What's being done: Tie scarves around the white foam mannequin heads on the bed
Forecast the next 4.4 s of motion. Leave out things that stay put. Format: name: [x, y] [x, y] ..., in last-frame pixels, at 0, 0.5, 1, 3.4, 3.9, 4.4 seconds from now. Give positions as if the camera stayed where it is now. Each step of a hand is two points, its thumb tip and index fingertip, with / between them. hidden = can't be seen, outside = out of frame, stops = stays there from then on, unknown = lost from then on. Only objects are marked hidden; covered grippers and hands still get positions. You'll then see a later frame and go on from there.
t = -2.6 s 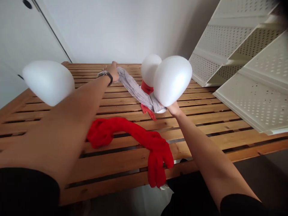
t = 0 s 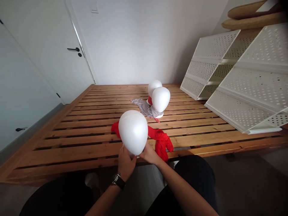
long red scarf: [155, 136] [157, 141] [158, 139] hidden [168, 90] [138, 101]
left hand: [135, 155]/[132, 140] [120, 137]/[119, 127] [120, 130]/[119, 127] unknown
right hand: [133, 155]/[136, 135] [137, 156]/[142, 137] [149, 154]/[149, 139] unknown

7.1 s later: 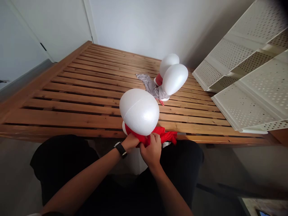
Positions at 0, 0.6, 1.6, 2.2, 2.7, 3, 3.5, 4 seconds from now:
white foam mannequin head: [140, 112] [140, 112] [140, 112] [140, 112] [138, 113] [137, 113] [143, 108] [154, 104]
long red scarf: [151, 136] [143, 140] [122, 138] [127, 136] [132, 140] [131, 137] [130, 133] [135, 129]
left hand: [150, 138]/[148, 134] [142, 139]/[141, 139] [110, 130]/[110, 129] [104, 140]/[108, 130] [127, 143]/[123, 137] [129, 138]/[126, 138] [133, 144]/[124, 133] [130, 143]/[132, 146]
right hand: [143, 142]/[145, 135] [152, 138]/[151, 138] [151, 140]/[149, 134] [144, 140]/[145, 136] unknown

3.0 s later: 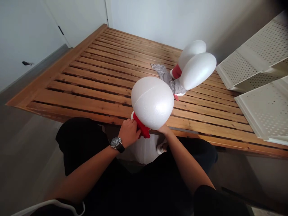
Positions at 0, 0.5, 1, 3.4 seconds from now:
white foam mannequin head: [152, 104] [159, 100] [173, 96] [212, 91]
long red scarf: [142, 127] [142, 124] [148, 120] [173, 87]
left hand: [140, 128]/[137, 127] [144, 134]/[136, 122] [141, 133]/[143, 136] [170, 68]/[168, 53]
right hand: [146, 128]/[146, 114] [148, 119]/[151, 106] [153, 117]/[156, 107] [184, 106]/[184, 101]

